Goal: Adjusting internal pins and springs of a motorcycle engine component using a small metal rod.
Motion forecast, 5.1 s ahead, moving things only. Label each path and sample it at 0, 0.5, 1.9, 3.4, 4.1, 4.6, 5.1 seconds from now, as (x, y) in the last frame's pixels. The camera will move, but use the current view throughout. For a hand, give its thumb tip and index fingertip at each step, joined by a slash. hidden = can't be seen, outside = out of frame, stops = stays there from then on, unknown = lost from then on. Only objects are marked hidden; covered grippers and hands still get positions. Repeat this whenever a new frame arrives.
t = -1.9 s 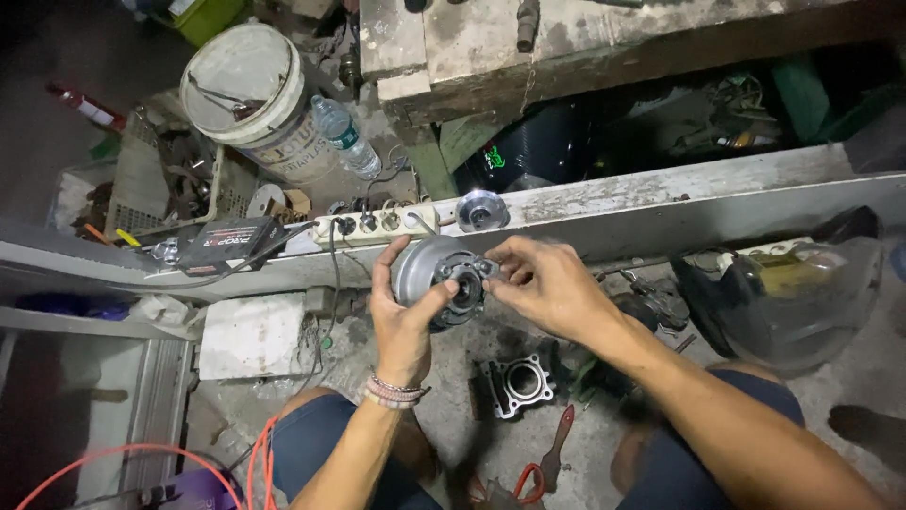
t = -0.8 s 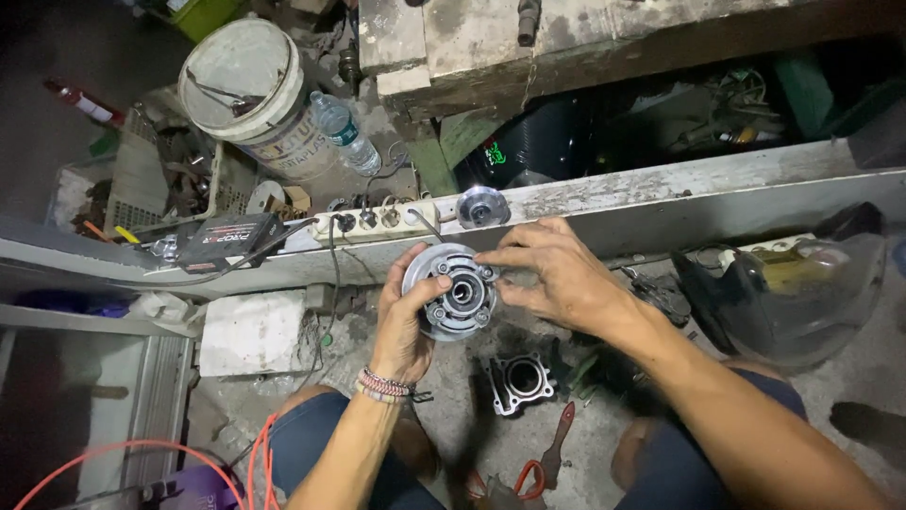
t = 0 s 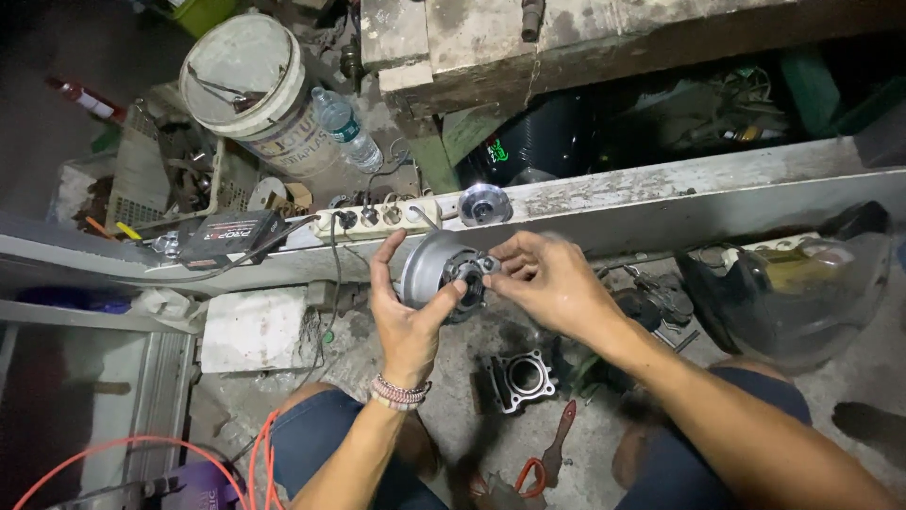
round silver clutch hub assembly: (442, 278) (445, 286) (441, 280) (442, 277) (452, 293) (447, 286) (440, 279)
left hand: (456, 282)/(390, 228) (450, 277)/(415, 241) (444, 271)/(401, 238) (447, 271)/(394, 230) (447, 281)/(418, 240) (447, 279)/(406, 237) (440, 272)/(383, 231)
right hand: (491, 283)/(495, 255) (501, 276)/(487, 254) (495, 279)/(492, 249) (500, 273)/(502, 246) (506, 290)/(488, 278) (497, 292)/(488, 268) (500, 283)/(497, 259)

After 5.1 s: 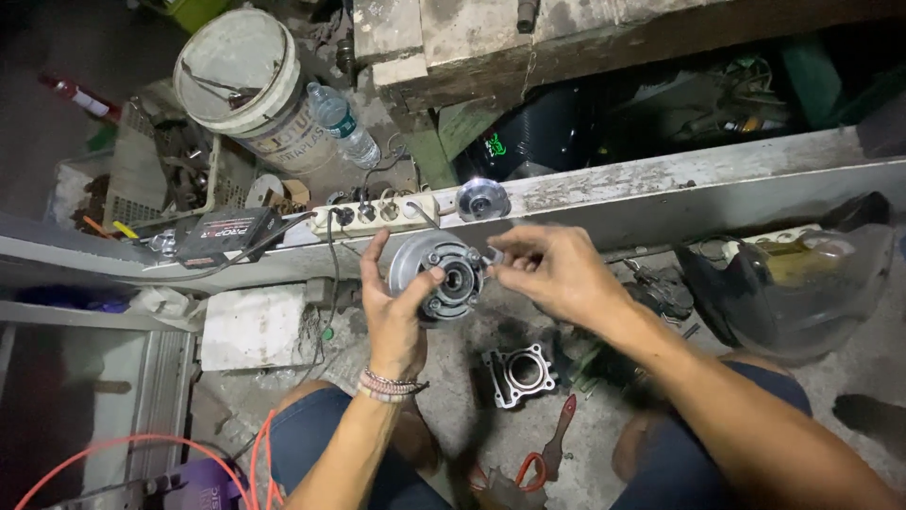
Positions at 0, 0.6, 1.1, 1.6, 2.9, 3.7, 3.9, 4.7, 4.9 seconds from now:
round silver clutch hub assembly: (436, 276) (451, 292) (444, 281) (439, 280) (452, 304) (456, 307) (456, 306) (433, 279) (445, 288)
small steel open-end wrench: (524, 264) (527, 279) (522, 280) (527, 268) (540, 275) (538, 289) (537, 290) (530, 258) (532, 261)
left hand: (436, 269)/(378, 228) (443, 280)/(416, 240) (442, 276)/(399, 232) (434, 272)/(388, 231) (441, 292)/(427, 245) (456, 299)/(436, 245) (456, 299)/(434, 244) (425, 273)/(383, 229) (442, 281)/(406, 229)
right hand: (497, 280)/(493, 255) (501, 288)/(481, 270) (495, 286)/(486, 262) (500, 278)/(488, 253) (520, 293)/(510, 284) (505, 290)/(501, 294) (507, 293)/(505, 291) (506, 264)/(499, 242) (501, 263)/(488, 256)

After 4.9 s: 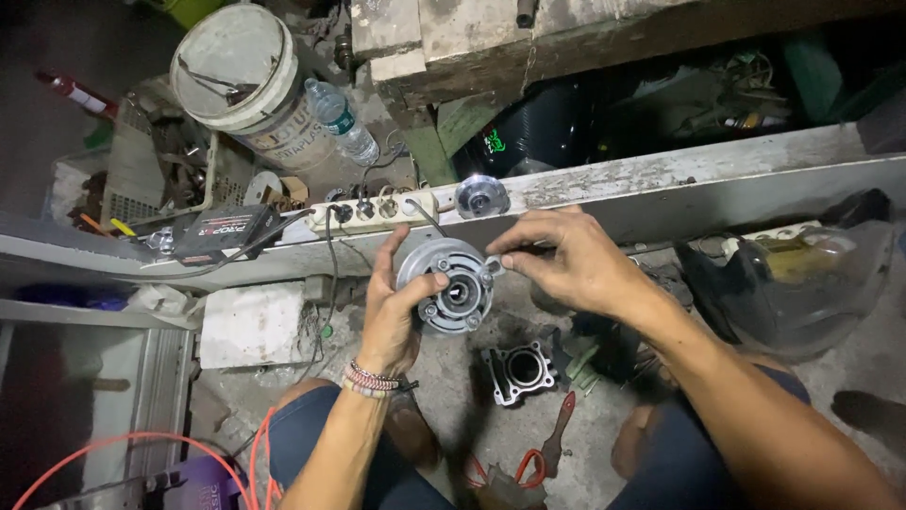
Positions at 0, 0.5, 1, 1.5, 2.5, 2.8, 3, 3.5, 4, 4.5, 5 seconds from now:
round silver clutch hub assembly: (444, 285) (460, 311) (462, 315) (440, 280) (461, 309) (461, 307) (456, 300) (439, 279) (447, 283) (458, 302) (461, 301)
small steel open-end wrench: (532, 258) (538, 286) (539, 296) (524, 316) (539, 290) (541, 288) (536, 289) (519, 293) (537, 263) (540, 277) (543, 284)
left hand: (441, 278)/(405, 226) (463, 304)/(437, 242) (466, 307)/(441, 242) (434, 274)/(389, 224) (463, 298)/(433, 238) (459, 297)/(429, 237) (455, 291)/(423, 238) (429, 272)/(386, 223) (440, 276)/(409, 231) (455, 293)/(428, 233) (456, 290)/(429, 236)
right hand: (500, 260)/(488, 252) (515, 298)/(491, 304) (510, 311)/(510, 315) (495, 286)/(489, 256) (511, 297)/(494, 304) (511, 297)/(499, 299) (507, 288)/(495, 285) (493, 276)/(489, 251) (508, 269)/(504, 255) (510, 284)/(497, 286) (517, 287)/(507, 284)

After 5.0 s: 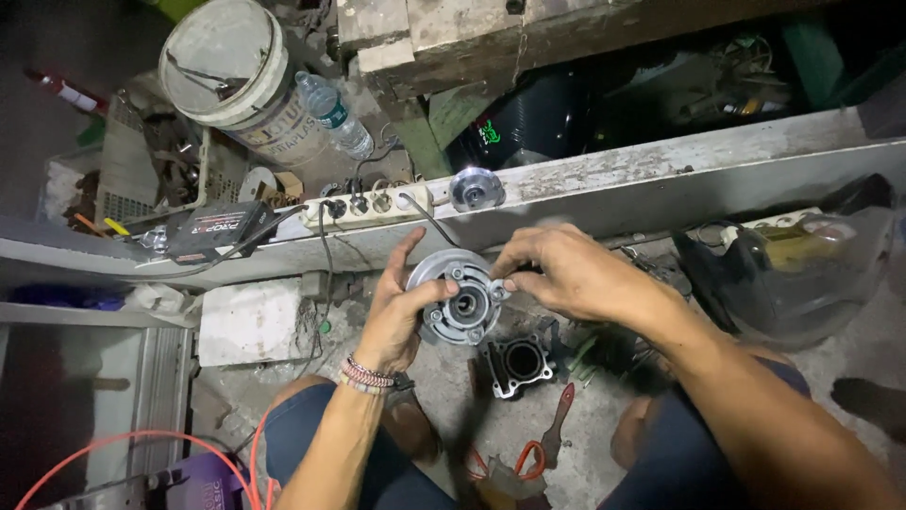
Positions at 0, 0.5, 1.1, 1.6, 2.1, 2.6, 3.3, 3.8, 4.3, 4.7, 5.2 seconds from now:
round silver clutch hub assembly: (454, 296) (444, 285) (437, 277) (458, 297) (451, 294) (448, 277) (436, 253) (452, 262) (450, 258) stops
small steel open-end wrench: (537, 278) (529, 268) (529, 237) (526, 246) (519, 251) (521, 242) (519, 237) (530, 235) stops
left hand: (449, 284)/(422, 231) (438, 278)/(406, 228) (413, 259)/(396, 228) (423, 284)/(420, 238) (420, 274)/(413, 231) (404, 247)/(413, 217) (411, 240)/(401, 210) (467, 268)/(402, 214) (482, 282)/(388, 212) (482, 284)/(383, 200) (477, 282)/(374, 201)
right hand: (510, 281)/(500, 278) (504, 274)/(500, 269) (497, 242)/(500, 230) (485, 258)/(488, 255) (477, 258)/(492, 269) (480, 240)/(492, 264) (476, 227)/(477, 247) (485, 243)/(489, 230) (488, 255)/(497, 247) (496, 251)/(499, 264) (499, 257)/(497, 252)

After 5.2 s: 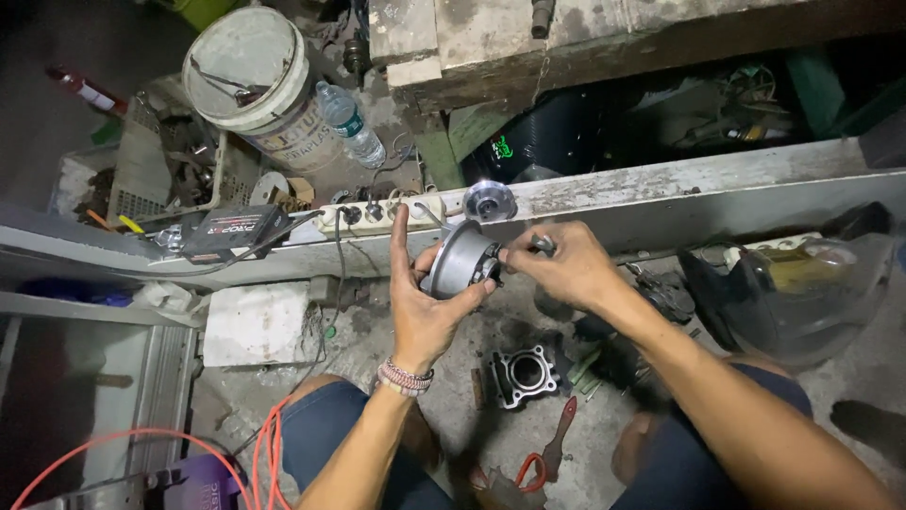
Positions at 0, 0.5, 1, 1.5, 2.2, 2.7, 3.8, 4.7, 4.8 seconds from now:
round silver clutch hub assembly: (466, 264) (466, 265) (476, 265) (474, 268) (482, 298) (479, 300) (485, 308) (497, 319) (499, 321)
small steel open-end wrench: (544, 246) (548, 248) hidden hidden (529, 273) hidden (426, 298) stops
left hand: (493, 291)/(396, 209) (494, 290)/(393, 207) (498, 298)/(433, 237) (448, 269)/(363, 201) (488, 282)/(470, 268) (477, 263)/(471, 281) (465, 274)/(460, 299) (470, 283)/(473, 297) (471, 283)/(473, 297)
right hand: (514, 267)/(511, 262) (504, 260)/(507, 244) (504, 261)/(503, 254) (496, 280)/(491, 263) (495, 300)/(484, 258) (509, 267)/(483, 247) (508, 269)/(485, 261) (501, 273)/(484, 262) (501, 275)/(483, 269)

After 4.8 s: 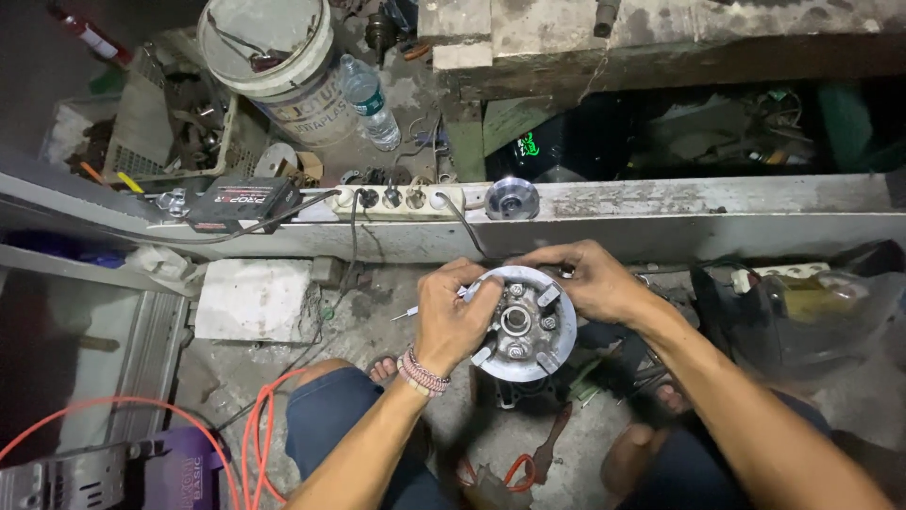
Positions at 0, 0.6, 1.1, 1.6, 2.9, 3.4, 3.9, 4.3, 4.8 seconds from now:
round silver clutch hub assembly: (520, 323) (519, 327) (523, 328) (518, 318) (525, 285) (541, 276) (541, 274) stops
left hand: (496, 282)/(497, 296) (494, 284)/(495, 299) (500, 282)/(501, 295) (493, 271)/(497, 283) (489, 254)/(495, 250) (509, 258)/(510, 251) (506, 261)/(509, 250) (512, 262)/(512, 249) (515, 263)/(513, 248)
right hand: (525, 276)/(506, 269) (533, 285)/(509, 277) (536, 301)/(512, 284) (530, 275)/(520, 277) (528, 268)/(535, 252) (519, 272)/(525, 260) (524, 268)/(523, 259) (524, 266)/(525, 256) (530, 264)/(534, 254)

